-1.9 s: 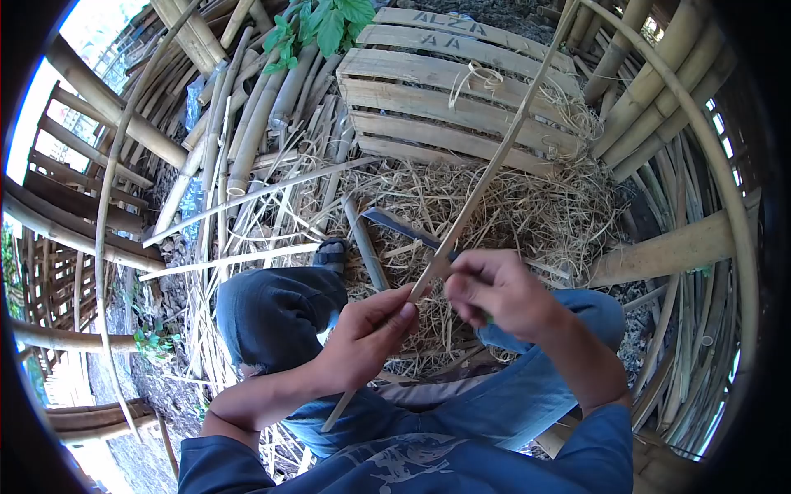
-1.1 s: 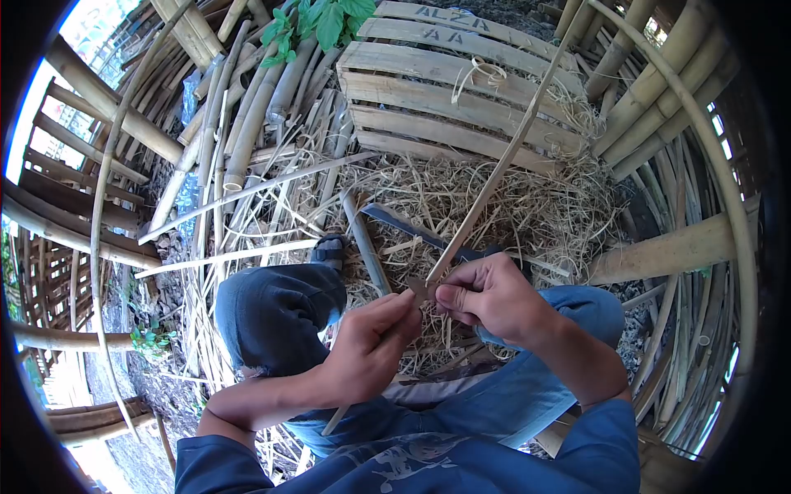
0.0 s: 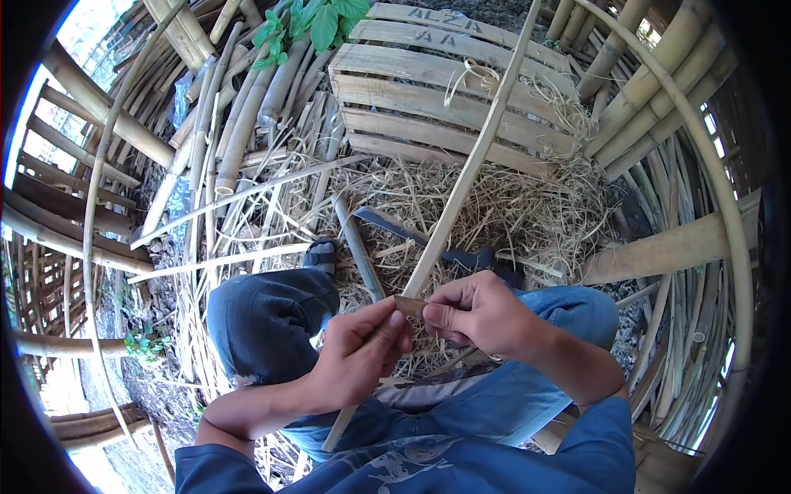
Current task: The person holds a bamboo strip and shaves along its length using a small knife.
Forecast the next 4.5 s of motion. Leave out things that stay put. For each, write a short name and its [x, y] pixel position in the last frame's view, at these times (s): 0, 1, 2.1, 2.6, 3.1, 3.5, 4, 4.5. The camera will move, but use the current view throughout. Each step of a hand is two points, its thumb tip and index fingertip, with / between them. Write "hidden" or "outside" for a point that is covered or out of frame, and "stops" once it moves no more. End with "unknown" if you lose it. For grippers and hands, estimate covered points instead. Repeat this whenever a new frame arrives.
long thin bamboo strip: [449, 220] [468, 228] [474, 241] [478, 224] [474, 221] [481, 221] [487, 240] [503, 246]
small green-handled knife: [418, 309] [425, 313] [497, 214] [429, 317] [454, 284] [486, 240] [533, 202] [574, 182]
left hand: [398, 313]/[416, 326] [403, 315]/[422, 329] [404, 330]/[428, 305] [405, 325]/[435, 306] [403, 322]/[425, 293] [405, 330]/[429, 299] [407, 341]/[432, 310] [412, 352]/[438, 322]
right hand: [422, 311]/[424, 328] [429, 315]/[429, 327] [500, 218]/[502, 243] [435, 316]/[436, 333] [456, 290]/[453, 305] [494, 243]/[491, 263] [535, 209]/[533, 223] [574, 176]/[578, 198]

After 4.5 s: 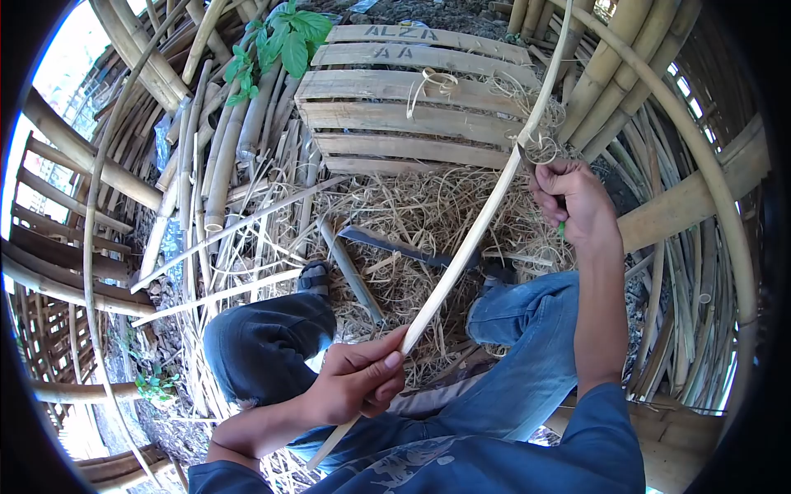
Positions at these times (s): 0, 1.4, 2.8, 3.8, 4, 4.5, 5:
long thin bamboo strip: [470, 245] [446, 238] [446, 225] [403, 222] [370, 217] [383, 162] [405, 149]
small green-handled knife: [534, 170] [511, 149] [594, 188] [441, 186] [413, 210] [448, 227] [445, 175]
left hand: [395, 356]/[418, 326] [377, 361]/[397, 332] [359, 378]/[381, 353] [400, 305]/[441, 290] [412, 315]/[433, 306] [331, 208]/[346, 184] [364, 249]/[362, 197]
right hand: [533, 165]/[540, 185] [515, 151]/[519, 170] [608, 138]/[585, 157] [393, 206]/[392, 206] [371, 237]/[371, 244] [522, 134]/[451, 138] [374, 177]/[372, 181]

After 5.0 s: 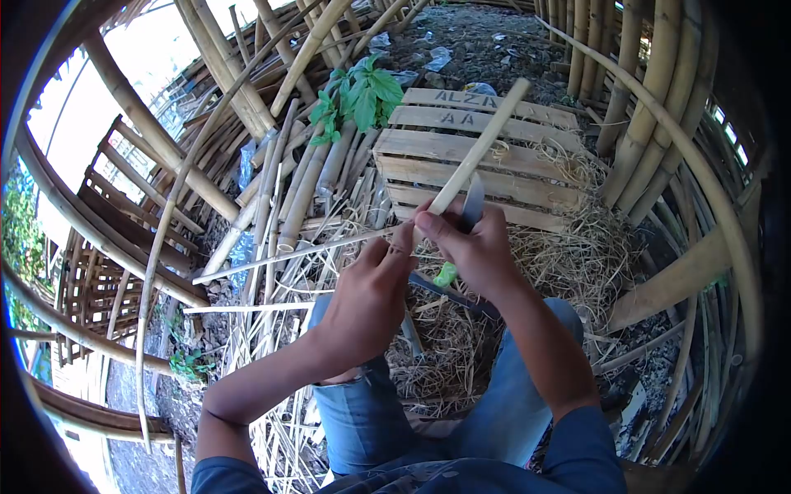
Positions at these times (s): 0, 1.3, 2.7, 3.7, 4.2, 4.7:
long thin bamboo strip: [442, 200] [418, 242] [458, 269] [405, 247] [413, 249] [438, 258]
small green-handled knife: [468, 220] [414, 271] [523, 186] [422, 241] [433, 225] [474, 187]
left hand: [408, 264]/[411, 229] [402, 258]/[409, 282] [426, 306]/[422, 331] [392, 274]/[398, 306] [398, 281]/[402, 315] [411, 305]/[411, 337]
right hand: [420, 216]/[420, 220] [413, 270]/[416, 287] [521, 179]/[518, 195] [416, 245]/[434, 247] [427, 228]/[448, 231] [464, 193]/[477, 203]

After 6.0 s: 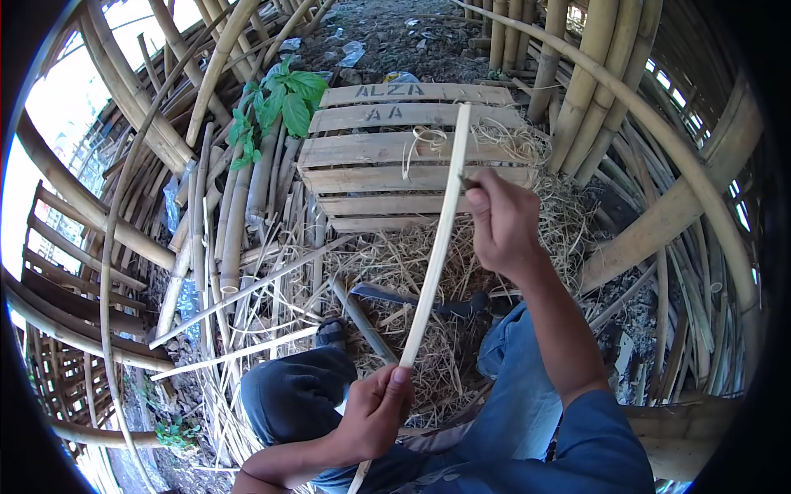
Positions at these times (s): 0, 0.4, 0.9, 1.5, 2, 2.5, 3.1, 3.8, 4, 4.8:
long thin bamboo strip: [428, 294] [480, 340] [389, 294] [388, 300] [399, 304] [400, 305] [421, 298] [403, 309] [394, 291] [390, 309]
small green-handled knife: [470, 184] [545, 149] [456, 294] [400, 285] [432, 243] [427, 239] [493, 165] [482, 278] [449, 315] [407, 284]
left hand: [399, 368]/[404, 401] [433, 404]/[430, 428] [372, 331]/[403, 340] [378, 339]/[391, 360] [382, 349]/[395, 373] [384, 349]/[390, 381] [391, 368]/[397, 397] [387, 349]/[391, 380] [377, 336]/[391, 370] [378, 343]/[387, 380]
right hand: [465, 188]/[472, 201] [542, 138]/[535, 151] [413, 287]/[429, 287] [396, 293]/[421, 287] [427, 246]/[444, 255] [429, 243]/[446, 249] [490, 171]/[500, 181] [418, 273]/[436, 273] [389, 327]/[410, 319] [403, 289]/[430, 287]

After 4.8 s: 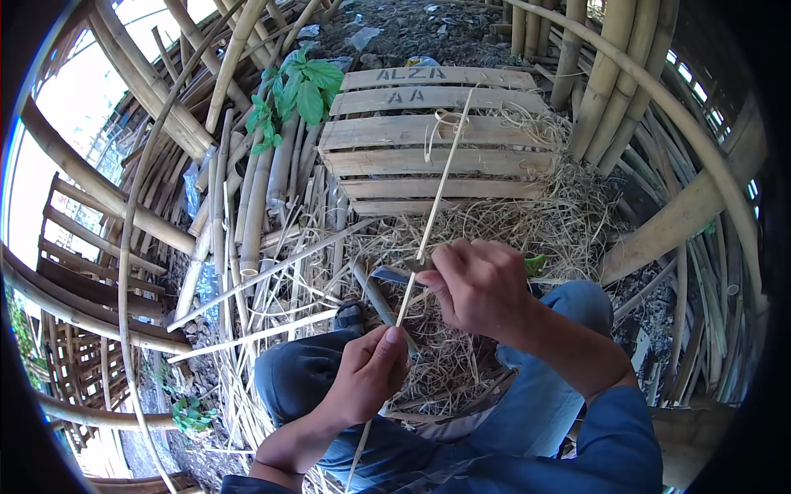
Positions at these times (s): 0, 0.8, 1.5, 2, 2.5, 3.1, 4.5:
long thin bamboo strip: [409, 290] [401, 300] [401, 295] [429, 302] [432, 304] [405, 297] [442, 302]
small green-handled knife: [426, 266] [427, 284] [415, 277] [480, 178] [504, 152] hidden [519, 153]
left hand: [395, 325]/[403, 363] [392, 320]/[400, 355] [389, 318]/[401, 351] [404, 343]/[411, 373] [404, 350]/[410, 378] [382, 333]/[408, 362] [406, 355]/[411, 394]
right hand: [422, 270]/[450, 269] [436, 276]/[456, 277] [411, 286]/[436, 287] [483, 183]/[497, 194] [502, 160]/[516, 169] [493, 198]/[499, 206] [524, 159]/[528, 173]

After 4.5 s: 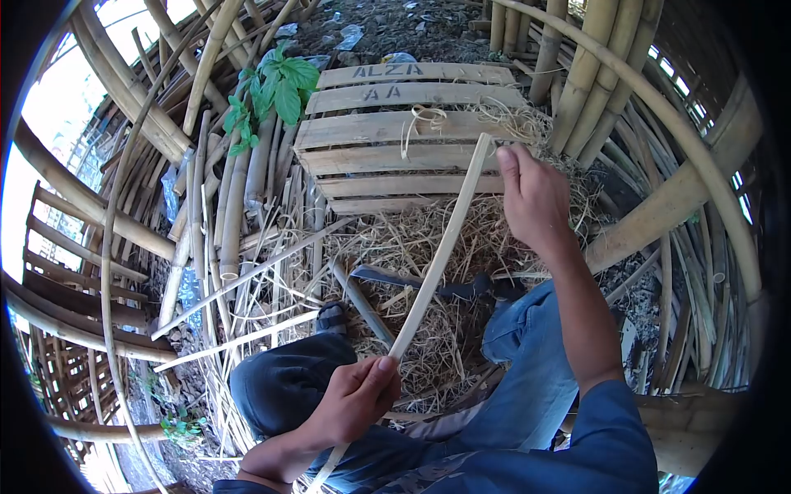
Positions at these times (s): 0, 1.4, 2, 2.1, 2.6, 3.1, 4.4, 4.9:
long thin bamboo strip: [423, 300] [392, 270] [381, 270] [380, 270] [382, 269] [398, 283] [398, 273] [418, 275]
small green-handled knife: [498, 147] [412, 295] [386, 316] [385, 316] [396, 290] [425, 261] [418, 247] [466, 183]
left hand: [388, 356]/[395, 396] [377, 326]/[398, 333] [365, 322]/[386, 331] [362, 321]/[386, 331] [362, 325]/[387, 336] [376, 339]/[397, 345] [376, 341]/[394, 345] [387, 354]/[403, 359]
right hand: [503, 152]/[507, 167] [413, 282]/[433, 285] [386, 323]/[412, 313] [386, 322]/[414, 313] [396, 295]/[423, 292] [426, 265]/[444, 272] [419, 252]/[439, 254] [465, 188]/[478, 197]

